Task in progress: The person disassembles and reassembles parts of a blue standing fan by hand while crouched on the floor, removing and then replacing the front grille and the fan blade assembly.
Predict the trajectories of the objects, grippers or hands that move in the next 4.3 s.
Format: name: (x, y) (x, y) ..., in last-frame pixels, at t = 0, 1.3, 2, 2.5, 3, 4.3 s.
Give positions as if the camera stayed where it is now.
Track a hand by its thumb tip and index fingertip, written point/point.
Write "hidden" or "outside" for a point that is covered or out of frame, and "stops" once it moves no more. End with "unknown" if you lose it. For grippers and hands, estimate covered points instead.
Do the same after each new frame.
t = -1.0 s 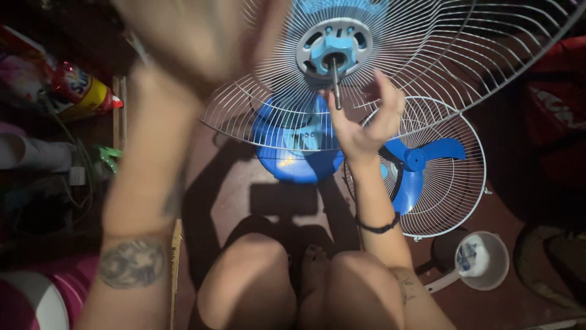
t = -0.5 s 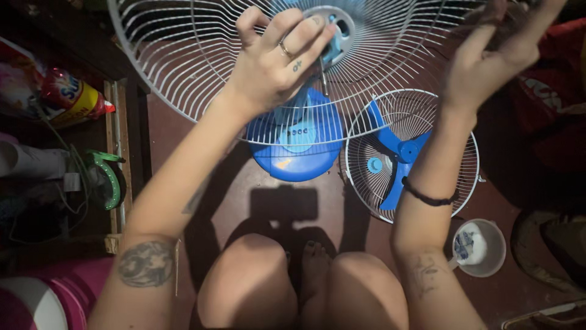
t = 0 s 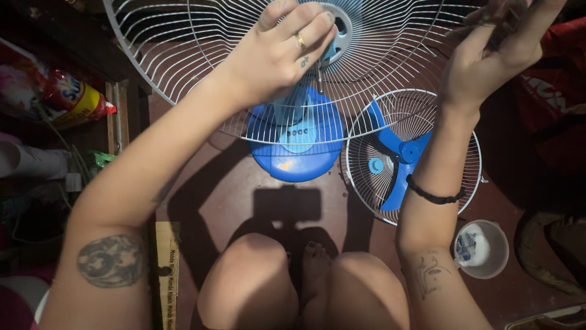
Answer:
blue three-blade fan propeller: (409, 150) (409, 150) (409, 150) (422, 166) (494, 216) (317, 80)
light blue grille lock nut: (322, 41) (327, 47) (308, 54) (308, 54) (308, 54) hidden
left hand: (303, 54)/(325, 27) (305, 74)/(319, 31) (407, 183)/(418, 154) (406, 166)/(411, 158) (465, 219)/(480, 195) (295, 96)/(286, 56)
right hand: (499, 16)/outside (496, 14)/(506, 13) (431, 172)/(438, 171) (435, 173)/(431, 177) (509, 224)/(519, 217) (328, 84)/(336, 61)

